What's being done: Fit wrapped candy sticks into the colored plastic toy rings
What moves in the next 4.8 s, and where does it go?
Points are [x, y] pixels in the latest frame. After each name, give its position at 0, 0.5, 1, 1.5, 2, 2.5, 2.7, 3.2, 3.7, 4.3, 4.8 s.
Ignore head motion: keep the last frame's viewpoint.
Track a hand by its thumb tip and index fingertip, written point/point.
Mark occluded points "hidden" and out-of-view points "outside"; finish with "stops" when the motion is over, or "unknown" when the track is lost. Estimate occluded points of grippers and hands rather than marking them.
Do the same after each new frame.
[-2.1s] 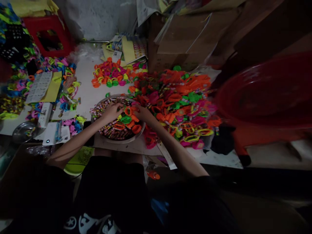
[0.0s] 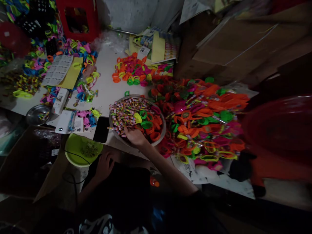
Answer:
bunch of wrapped candy sticks: hidden hidden [141, 131] [146, 137] [146, 140] [147, 141] [146, 141] [157, 141] [157, 142] [153, 141] [156, 144]
left hand: [113, 161]/[113, 156] [111, 131]/[111, 127] [116, 133]/[118, 130] [118, 132]/[120, 131] [119, 132]/[122, 130] [137, 140]/[137, 137] [136, 139]/[137, 136] [129, 134]/[129, 127] [130, 131]/[129, 127] [144, 138]/[144, 137] [139, 135]/[141, 133]
right hand: [127, 134]/[124, 131] [125, 136]/[128, 132] [136, 130]/[138, 133] [142, 133]/[142, 135] [141, 137]/[141, 139] [142, 137]/[140, 140] [139, 138]/[138, 138] [150, 136]/[150, 137] [150, 138]/[150, 136] [146, 137]/[142, 134] [151, 141]/[154, 137]

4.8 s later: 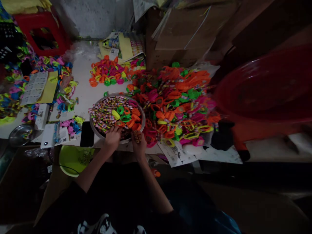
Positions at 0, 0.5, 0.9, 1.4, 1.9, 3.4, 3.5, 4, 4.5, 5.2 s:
bunch of wrapped candy sticks: [137, 137] [135, 136] [135, 134] [139, 134] [137, 133] [142, 151] [142, 150] [141, 145] [141, 143] [139, 153]
orange toy ring: hidden hidden hidden [119, 126] [123, 132] [121, 141] [121, 142] [121, 143] [120, 147] [118, 150]
left hand: [121, 133]/[123, 130] [124, 132]/[123, 130] [122, 129]/[123, 127] [118, 126]/[117, 124] [124, 136]/[124, 127] [124, 145]/[124, 140] [124, 145]/[125, 140] [125, 147]/[127, 142] [126, 151]/[125, 146] [126, 155]/[121, 151]
right hand: [132, 135]/[135, 131] [131, 136]/[132, 133] [129, 133]/[129, 130] [132, 133]/[132, 131] [130, 131]/[130, 130] [140, 150]/[129, 143] [139, 150]/[129, 142] [138, 150]/[129, 141] [131, 150]/[128, 144] [136, 153]/[130, 150]

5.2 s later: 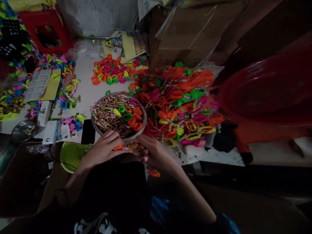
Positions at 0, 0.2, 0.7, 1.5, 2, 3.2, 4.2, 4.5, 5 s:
bunch of wrapped candy sticks: [139, 151] [137, 151] [140, 151] [189, 115] [154, 126] [142, 142] [135, 144] [141, 146] [142, 148]
orange toy ring: hidden hidden hidden hidden [131, 123] [130, 128] [124, 142] [126, 142] [126, 146]
left hand: [126, 152]/[121, 148] [126, 152]/[121, 149] [130, 152]/[125, 147] [134, 124]/[133, 119] [138, 124]/[132, 124] [130, 134]/[132, 125] [128, 143]/[129, 141] [129, 145]/[131, 141] [129, 147]/[130, 146]
right hand: [136, 151]/[130, 147] [136, 151]/[130, 149] [139, 152]/[134, 149] [181, 113]/[182, 112] [149, 128]/[147, 122] [145, 139]/[134, 130] [136, 148]/[133, 144] [142, 145]/[135, 143] [143, 149]/[137, 150]

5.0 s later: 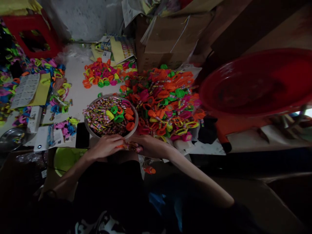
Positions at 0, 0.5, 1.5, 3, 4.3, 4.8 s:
bunch of wrapped candy sticks: [135, 147] [156, 138] [140, 129] [131, 146] [138, 126] [137, 128]
orange toy ring: [120, 147] [138, 142] hidden hidden hidden hidden
yellow toy ring: [110, 115] [110, 115] [117, 124] [117, 138] hidden hidden
green toy ring: [118, 118] [118, 118] [118, 118] [118, 118] [121, 121] [125, 123]
left hand: [124, 147]/[124, 146] [116, 131]/[117, 125] [122, 126]/[118, 123] [124, 139]/[120, 137] [120, 124]/[121, 119] [127, 124]/[126, 122]
right hand: [136, 148]/[131, 150] [150, 130]/[149, 128] [136, 131]/[131, 124] [131, 145]/[124, 142] [132, 128]/[132, 123] [133, 128]/[133, 126]

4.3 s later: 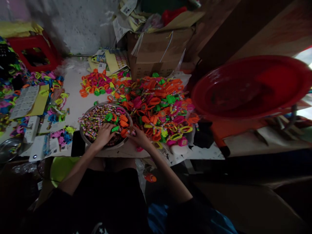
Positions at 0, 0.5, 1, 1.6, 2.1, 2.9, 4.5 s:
bunch of wrapped candy sticks: [132, 133] [131, 135] [128, 138] [123, 146] [122, 146] [119, 155] [125, 162]
green toy ring: [115, 129] [119, 130] [110, 136] [108, 140] [107, 141] [105, 148] [110, 159]
left hand: [115, 132]/[115, 127] [121, 131]/[120, 129] [118, 137]/[115, 133] [114, 142]/[113, 134] [112, 143]/[112, 137] [112, 150]/[109, 147] [117, 162]/[117, 159]
right hand: [126, 135]/[126, 130] [126, 135]/[127, 133] [122, 139]/[120, 135] [127, 145]/[113, 137] [125, 145]/[112, 140] [121, 154]/[113, 152] [129, 162]/[120, 163]

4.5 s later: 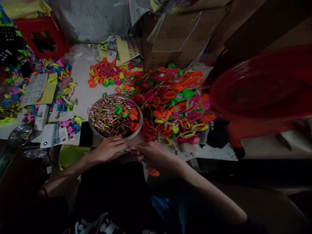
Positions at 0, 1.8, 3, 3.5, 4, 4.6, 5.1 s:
bunch of wrapped candy sticks: [136, 154] [171, 115] hidden hidden hidden [140, 137] [134, 142]
orange toy ring: [134, 126] [134, 126] [138, 118] [140, 119] [139, 123] [123, 134] [117, 136]
right hand: [140, 155]/[131, 155] [164, 114]/[163, 109] unknown

